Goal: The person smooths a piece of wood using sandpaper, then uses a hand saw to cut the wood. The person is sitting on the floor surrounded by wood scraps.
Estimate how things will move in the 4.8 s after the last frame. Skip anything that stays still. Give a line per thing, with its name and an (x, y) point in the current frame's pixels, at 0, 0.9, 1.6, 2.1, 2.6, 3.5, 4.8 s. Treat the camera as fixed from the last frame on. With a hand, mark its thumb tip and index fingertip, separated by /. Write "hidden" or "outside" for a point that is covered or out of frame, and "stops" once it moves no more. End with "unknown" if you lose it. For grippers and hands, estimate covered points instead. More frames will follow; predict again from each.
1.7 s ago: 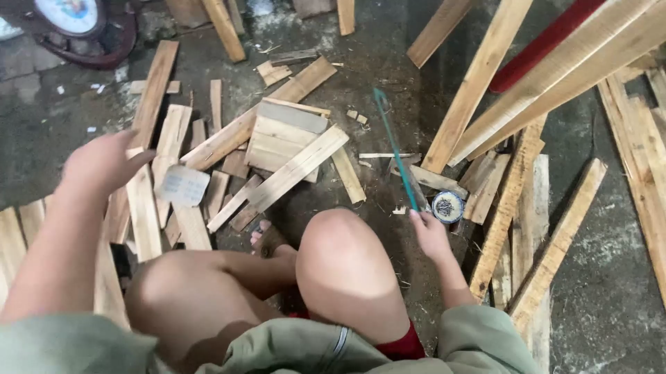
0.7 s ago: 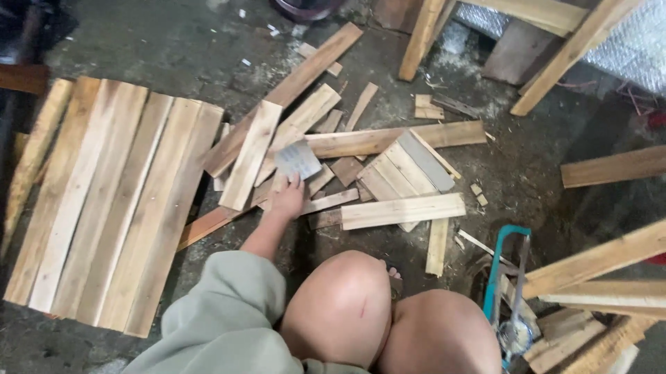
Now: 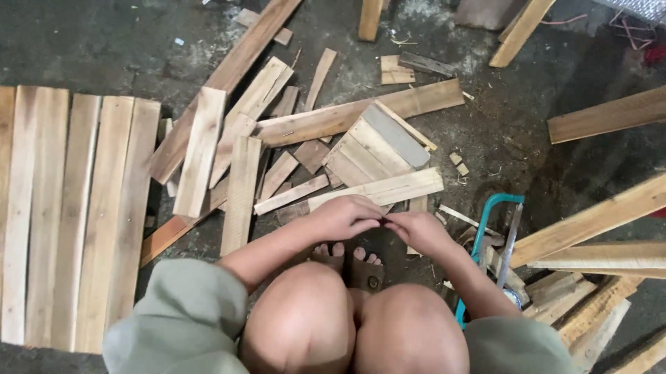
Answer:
sandpaper sheet with blue print: hidden (439, 169) (417, 168) (450, 172) (409, 180) (433, 186) (429, 164)
short pale wooden plank: (377, 193) (373, 200) (370, 199) (374, 201) (369, 199) (382, 207) (368, 197)
left hand: (378, 224)/(381, 219) (320, 215)/(316, 215) (315, 212)/(313, 212) (315, 210)/(312, 210) (310, 212)/(311, 213) (320, 226)/(328, 215) (313, 218)/(311, 215)
right hand: (396, 224)/(384, 216) (421, 191)/(424, 180) (409, 203)/(416, 178) (427, 181)/(420, 183) (435, 204)/(419, 188) (421, 206)/(418, 192) (413, 195)/(404, 178)

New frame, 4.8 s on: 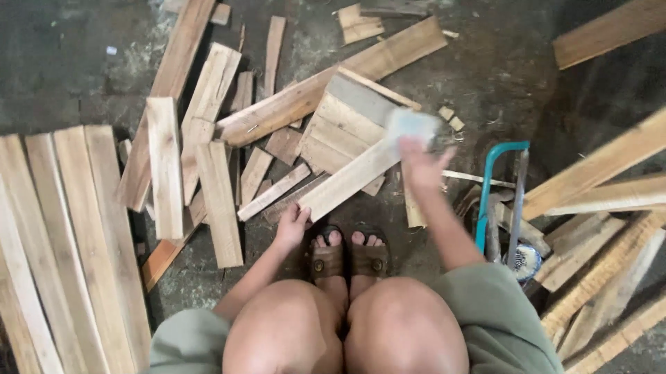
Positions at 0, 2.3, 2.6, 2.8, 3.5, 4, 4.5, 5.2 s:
sandpaper sheet with blue print: (412, 129) (377, 165) (333, 192) (445, 148) (326, 202) (353, 170) (412, 137) (373, 170)
short pale wooden plank: (359, 172) (373, 181) (376, 182) (366, 180) (366, 170) (369, 171) (367, 179) (375, 181)
left hand: (305, 209)/(304, 205) (311, 220)/(307, 210) (310, 219)/(307, 211) (310, 216)/(308, 216) (307, 213)/(312, 222) (310, 213)/(316, 225) (311, 210)/(317, 220) (312, 213)/(318, 218)
right hand: (404, 164)/(390, 148) (398, 187)/(387, 170) (361, 202)/(345, 191) (438, 179)/(426, 163) (352, 207)/(329, 202) (375, 182)/(359, 169) (389, 188)/(399, 159) (389, 201)/(374, 192)

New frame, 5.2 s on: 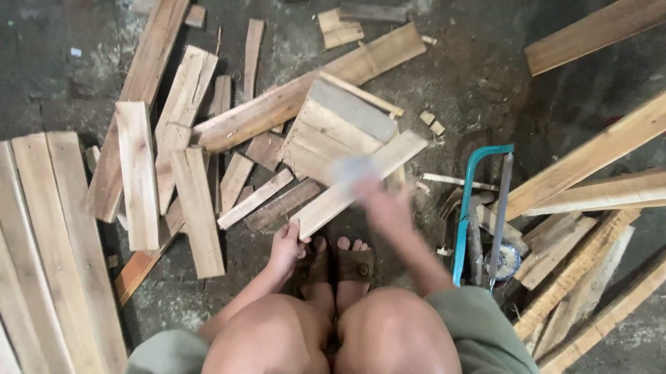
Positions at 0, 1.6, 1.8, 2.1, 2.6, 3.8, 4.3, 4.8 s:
sandpaper sheet with blue print: (355, 175) (344, 199) (429, 144) (398, 156) (455, 153) (322, 181) (429, 148) (304, 195)
short pale wooden plank: (357, 186) (355, 186) (354, 186) (349, 185) (349, 187) (345, 174) (343, 176) (357, 180)
left hand: (294, 220)/(300, 225) (286, 216)/(288, 223) (284, 212)/(287, 220) (293, 209)/(289, 209) (288, 215)/(297, 204) (280, 213)/(284, 211) (276, 207)/(261, 197) (272, 198)/(282, 192)
right hand: (372, 205)/(357, 197) (376, 206)/(355, 197) (423, 180)/(424, 164) (403, 186)/(403, 173) (451, 184)/(449, 176) (346, 197)/(329, 185) (415, 173)/(415, 174) (352, 248)/(348, 216)

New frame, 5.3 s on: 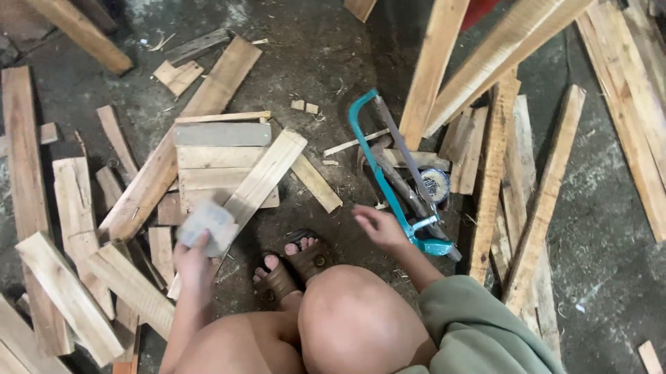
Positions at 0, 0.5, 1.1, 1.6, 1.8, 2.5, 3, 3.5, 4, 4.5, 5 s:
teal hacksaw: (398, 175) (395, 170) (405, 174) (321, 154) (305, 141) (290, 128) (294, 143) (298, 134) (302, 136) (295, 130) (289, 129)
sandpaper sheet with blue print: (207, 228) (155, 229) stops
short pale wooden plank: (256, 187) (256, 187) (256, 190) (264, 190) (252, 192) (246, 194) (246, 196) (245, 192) (240, 193) (246, 191) (248, 194)
left hand: (204, 230)/(190, 227) (152, 226)/(156, 226) (262, 176)/(238, 157) (281, 211)/(244, 160) (279, 205)/(257, 158) (288, 178)/(268, 150) (287, 177)/(269, 152) (287, 182)/(273, 157) (295, 173)/(274, 159) (298, 180)/(276, 152) (296, 177)/(274, 151)
right hand: (358, 218)/(354, 211) (402, 239)/(418, 218) (415, 228)/(418, 225) (358, 201)/(354, 196) (343, 189)/(339, 184) (332, 183)/(328, 182) (338, 192)/(338, 194) (344, 201)/(338, 208) (345, 202)/(337, 208) (346, 199)/(339, 204) (339, 187)/(338, 193)

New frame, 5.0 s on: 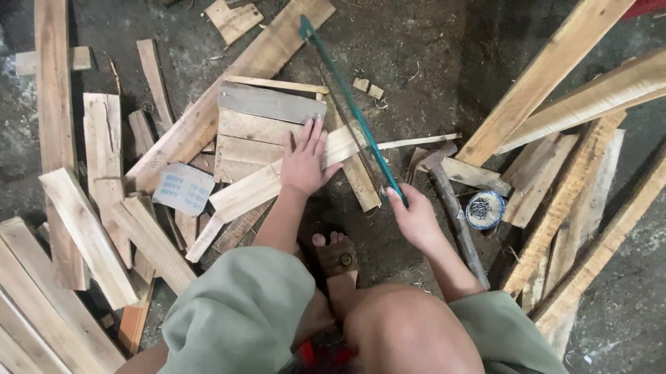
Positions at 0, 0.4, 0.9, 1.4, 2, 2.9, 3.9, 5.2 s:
teal hacksaw: (352, 114) (354, 129) (349, 113) (386, 171) (343, 119) (358, 129) (381, 178) (375, 163)
left hand: (342, 164)/(325, 130) (342, 161)/(325, 126) (342, 162)/(326, 128) (343, 164)/(329, 128) (341, 160)/(323, 126) (340, 162)/(323, 127) (343, 166)/(331, 129) (339, 150)/(314, 122)
right hand: (389, 192)/(385, 196) (393, 208)/(392, 209) (391, 191)/(394, 200) (426, 247)/(426, 251) (383, 185)/(388, 194) (401, 197)/(407, 207) (413, 251)/(412, 253) (416, 226)/(414, 224)

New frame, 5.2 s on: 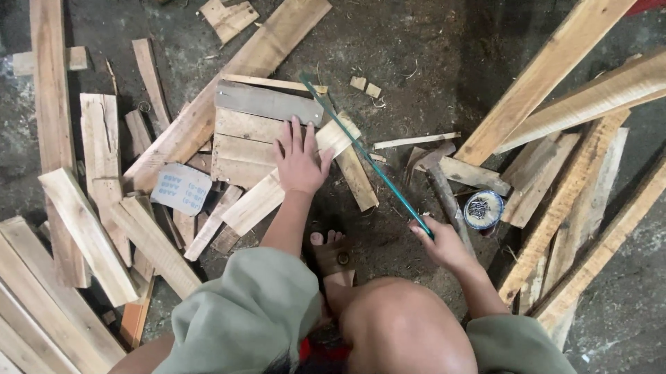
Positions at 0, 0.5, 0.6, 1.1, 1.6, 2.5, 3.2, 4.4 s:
teal hacksaw: (373, 164) (377, 173) (379, 169) (382, 173) (374, 158) (370, 154) (379, 158) (381, 178)
left hand: (335, 152)/(310, 124) (345, 168)/(323, 132) (345, 168)/(322, 134) (345, 168)/(324, 134) (347, 173)/(323, 135) (342, 170)/(322, 135) (343, 166)/(323, 134) (351, 149)/(337, 116)
right hand: (413, 228)/(411, 226) (409, 249)/(405, 248) (415, 247)/(410, 248) (417, 246)/(414, 249) (422, 235)/(412, 241) (414, 233)/(401, 234) (427, 239)/(421, 244) (423, 256)/(414, 259)

